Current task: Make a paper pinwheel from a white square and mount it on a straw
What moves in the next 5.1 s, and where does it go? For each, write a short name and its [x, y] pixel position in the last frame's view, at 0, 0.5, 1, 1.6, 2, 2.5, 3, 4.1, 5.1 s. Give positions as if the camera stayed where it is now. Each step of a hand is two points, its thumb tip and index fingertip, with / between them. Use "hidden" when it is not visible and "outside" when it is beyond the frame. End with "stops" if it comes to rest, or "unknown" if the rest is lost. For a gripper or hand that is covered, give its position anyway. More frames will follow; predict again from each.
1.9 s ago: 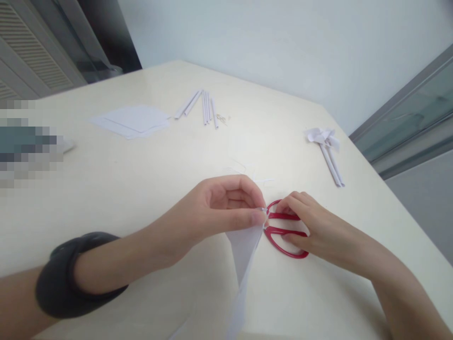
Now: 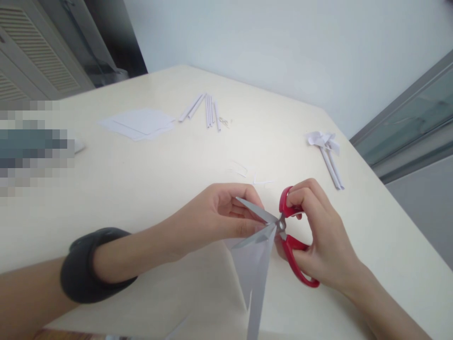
red-handled scissors: [282, 227] [283, 228] [284, 228] [283, 227] [284, 227] [285, 227] [284, 227] [285, 229] [273, 202]
white paper square with slits: [255, 272] [249, 274] [251, 272] [248, 270] [247, 270] [250, 271] [246, 269] [244, 271] [252, 277]
left hand: [279, 228]/[266, 224] [275, 230]/[264, 227] [275, 232]/[266, 226] [271, 226]/[256, 225] [271, 228]/[256, 228] [272, 226]/[261, 226] [271, 227]/[256, 226] [273, 230]/[259, 228] [263, 229]/[258, 231]
right hand: [289, 239]/[287, 220] [289, 238]/[291, 224] [290, 238]/[290, 225] [286, 238]/[291, 223] [287, 237]/[292, 223] [289, 238]/[293, 223] [288, 238]/[294, 223] [295, 236]/[297, 225] [277, 210]/[273, 200]

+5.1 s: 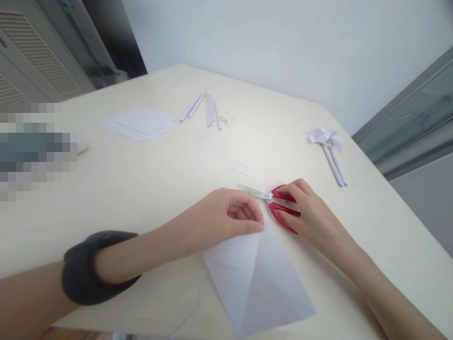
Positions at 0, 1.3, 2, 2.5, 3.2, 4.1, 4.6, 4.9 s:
white paper square with slits: [255, 275] [261, 260] [258, 260] [259, 261] [262, 267] [264, 239] [259, 254] [265, 256]
left hand: [265, 227]/[260, 229] [264, 215]/[261, 227] [260, 217]/[264, 227] [262, 218]/[263, 232] [260, 241]/[270, 217] [264, 224]/[268, 211] [266, 220]/[267, 224] [267, 219]/[268, 226]
right hand: [279, 208]/[275, 198] [267, 223]/[268, 219] [270, 218]/[265, 216] [273, 212]/[272, 221] [270, 215]/[264, 217] [284, 203]/[279, 208] [279, 213]/[274, 213] [279, 220]/[270, 221]

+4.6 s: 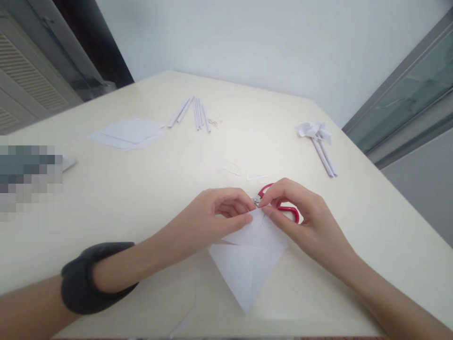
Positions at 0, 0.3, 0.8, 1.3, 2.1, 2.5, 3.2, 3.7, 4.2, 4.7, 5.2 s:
white paper square with slits: [251, 248] [256, 250] [240, 249] [245, 250] [249, 256] [249, 254] [246, 253] [255, 254] [254, 250] [254, 253] [251, 253]
left hand: [255, 216]/[258, 219] [256, 215]/[259, 221] [255, 202]/[254, 210] [256, 211]/[252, 214] [258, 212]/[255, 218] [258, 211]/[254, 213] [256, 210]/[255, 222] [255, 217]/[252, 215] [252, 216]/[248, 209] [250, 221]/[248, 211] [246, 221]/[249, 213]
right hand: [268, 208]/[262, 208] [268, 215]/[259, 216] [269, 215]/[258, 202] [264, 217]/[259, 214] [270, 216]/[256, 219] [270, 211]/[256, 211] [259, 217]/[260, 215] [258, 218]/[256, 212] [261, 213]/[256, 216] [258, 218]/[257, 218] [259, 218]/[259, 221]

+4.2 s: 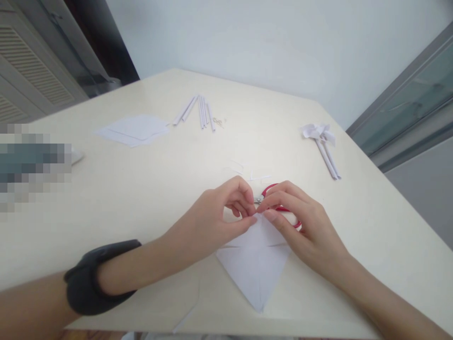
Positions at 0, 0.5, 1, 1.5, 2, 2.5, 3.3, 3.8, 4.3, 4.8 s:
white paper square with slits: [256, 250] [256, 253] [253, 254] [254, 253] [255, 254] [254, 255] [254, 257] [253, 258] [253, 264] [254, 260]
left hand: [255, 217]/[251, 210] [253, 222]/[252, 212] [249, 222]/[252, 214] [250, 223]/[253, 216] [253, 223]/[250, 214] [251, 226]/[250, 217] [252, 226]/[253, 219] [252, 225]/[253, 218] [250, 226]/[254, 221] [251, 228]/[254, 222]
right hand: [264, 214]/[259, 217] [261, 219]/[260, 219] [262, 219]/[262, 222] [262, 219]/[265, 226] [271, 209]/[265, 220] [259, 222]/[262, 224] [268, 215]/[263, 227] [258, 224]/[263, 225] [256, 225]/[267, 230] [259, 223]/[264, 230]

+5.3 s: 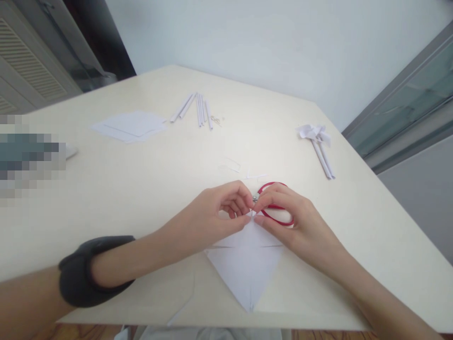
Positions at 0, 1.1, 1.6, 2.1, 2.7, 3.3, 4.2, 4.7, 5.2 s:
left hand: [250, 214]/[253, 211] [252, 215]/[255, 222] [253, 215]/[254, 221] [251, 218]/[256, 224] [254, 215]/[256, 218] [252, 215]/[253, 219] stops

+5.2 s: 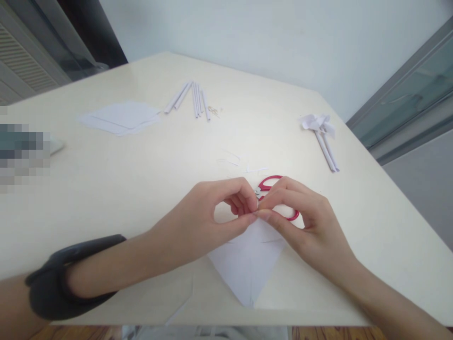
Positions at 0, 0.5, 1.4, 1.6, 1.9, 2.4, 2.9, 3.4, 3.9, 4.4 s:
white paper square with slits: [249, 246] [250, 243] [249, 244] [247, 244] [247, 243] [251, 242] [249, 243] [252, 244] [266, 239] [285, 281]
left hand: [256, 215]/[255, 218] [255, 212]/[257, 217] [253, 219]/[255, 212] [254, 218]/[256, 211] [254, 210]/[255, 210] [250, 209]/[257, 216] [248, 212]/[252, 218] [246, 213]/[251, 220] [255, 208]/[261, 214] [264, 241]/[266, 250]
right hand: [262, 213]/[261, 221] [264, 211]/[266, 219] [262, 212]/[264, 218] [260, 213]/[267, 221] [260, 208]/[260, 214] [263, 212]/[261, 217] [264, 211]/[263, 218] [267, 215]/[267, 219] [276, 199]/[276, 204] [275, 208]/[276, 212]

